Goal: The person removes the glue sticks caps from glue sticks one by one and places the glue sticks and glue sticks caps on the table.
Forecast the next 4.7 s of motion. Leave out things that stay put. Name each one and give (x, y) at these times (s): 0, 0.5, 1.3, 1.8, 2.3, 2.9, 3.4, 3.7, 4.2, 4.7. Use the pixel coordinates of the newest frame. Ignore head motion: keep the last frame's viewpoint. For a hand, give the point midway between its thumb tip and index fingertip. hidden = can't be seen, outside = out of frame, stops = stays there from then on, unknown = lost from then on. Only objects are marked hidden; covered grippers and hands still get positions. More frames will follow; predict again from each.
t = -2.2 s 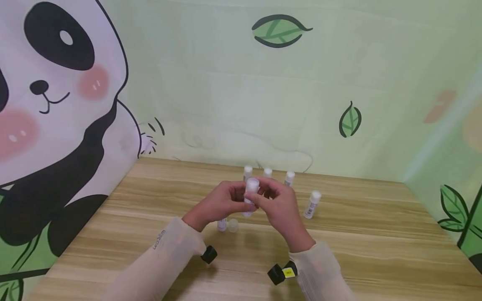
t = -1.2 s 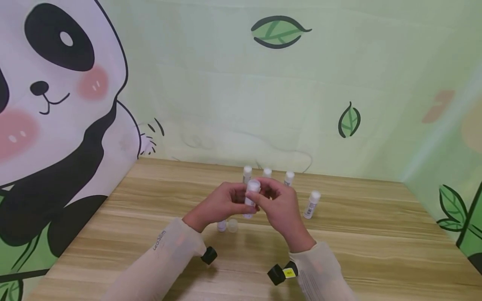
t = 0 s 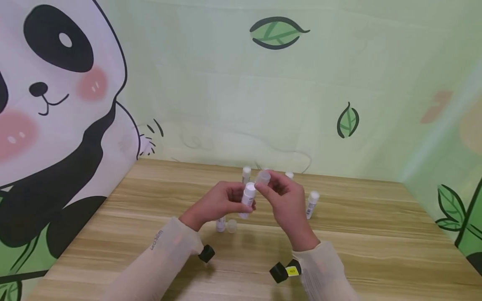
white glue stick: (248, 200) (241, 191) (226, 176) (220, 174) (218, 176) (219, 186) (220, 191) (220, 193) (222, 197) (223, 198)
translucent glue stick cap: (263, 178) (264, 178) (256, 184) (253, 186) (251, 189) (247, 197) (244, 202) (244, 204) (244, 208) (243, 211)
left hand: (251, 199) (245, 190) (232, 175) (226, 173) (224, 175) (224, 184) (224, 190) (225, 192) (226, 197) (226, 200)
right hand: (254, 177) (255, 177) (248, 182) (246, 185) (246, 187) (241, 194) (239, 199) (239, 200) (239, 203) (239, 208)

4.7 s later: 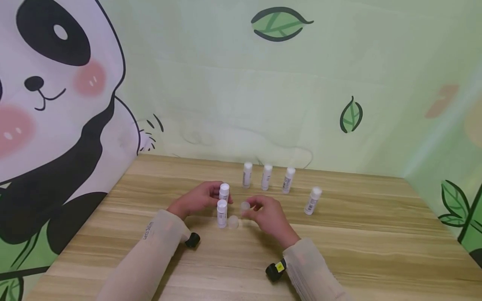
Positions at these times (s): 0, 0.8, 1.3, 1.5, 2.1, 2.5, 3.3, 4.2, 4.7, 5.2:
left hand: (227, 196) (225, 199) (225, 200) (225, 200) (226, 200) (226, 200) (226, 200) (220, 183) (226, 176) (234, 176)

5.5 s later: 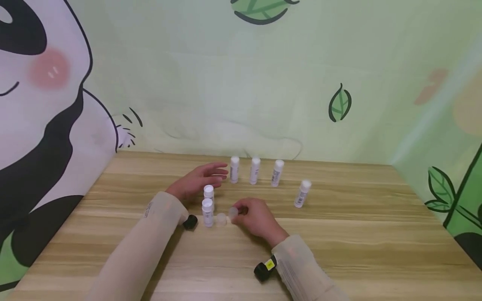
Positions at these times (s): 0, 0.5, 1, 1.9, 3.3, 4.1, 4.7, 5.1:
white glue stick: (234, 170) (234, 170) (234, 170) (234, 171) (218, 168) (219, 169) (231, 177) (238, 183)
translucent glue stick cap: (235, 160) (235, 160) (235, 160) (235, 161) (218, 157) (219, 156) (232, 163) (240, 169)
left hand: (224, 171) (227, 169) (231, 169) (236, 170) (221, 165) (222, 166) (234, 175) (241, 180)
right hand: (230, 209) (231, 209) (231, 209) (231, 210) (229, 203) (234, 185) (236, 176) (238, 172)

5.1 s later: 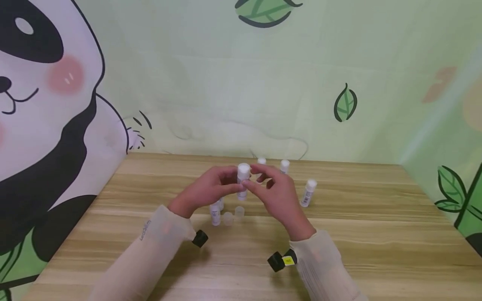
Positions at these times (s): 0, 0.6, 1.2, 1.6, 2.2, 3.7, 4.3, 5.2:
white glue stick: (242, 182) (247, 186) (249, 191) (249, 192) (250, 195) (248, 197) (246, 198) (231, 184)
translucent glue stick cap: (244, 169) (249, 172) (251, 176) (251, 178) (252, 182) (250, 182) (249, 182) (257, 174)
left hand: (245, 179) (250, 183) (252, 188) (253, 189) (254, 195) (251, 199) (249, 200) (235, 186)
right hand: (243, 172) (242, 174) (242, 175) (242, 177) (242, 182) (242, 183) (240, 183) (248, 175)

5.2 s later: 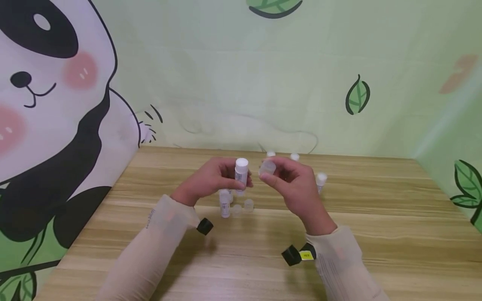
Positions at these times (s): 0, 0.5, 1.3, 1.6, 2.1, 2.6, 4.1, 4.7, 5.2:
white glue stick: (241, 177) (232, 168) (214, 163) (212, 166) (213, 173) (213, 175) (215, 184) stops
translucent glue stick cap: (267, 168) (266, 169) (263, 172) (260, 176) (258, 182) (259, 188) (259, 200) (258, 206) (258, 207)
left hand: (245, 179) (238, 170) (221, 164) (218, 166) (218, 172) (219, 174) (220, 184) (220, 187) (220, 188)
right hand: (258, 169) (256, 170) (254, 172) (253, 174) (251, 180) (252, 185) (252, 196) (253, 203) (252, 204)

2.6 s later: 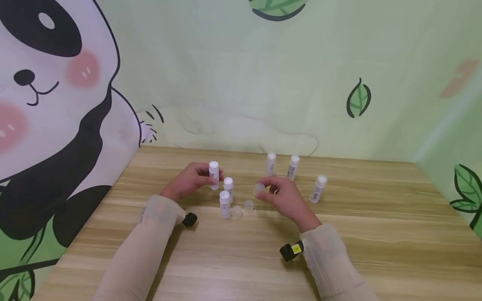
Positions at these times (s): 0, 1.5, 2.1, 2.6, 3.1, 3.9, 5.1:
white glue stick: (214, 176) (216, 185) stops
translucent glue stick cap: (259, 189) (259, 201) (258, 207) stops
left hand: (219, 175) (220, 185) (220, 188) stops
right hand: (252, 186) (252, 197) (253, 204) (252, 206) (252, 205) (250, 199) (266, 168)

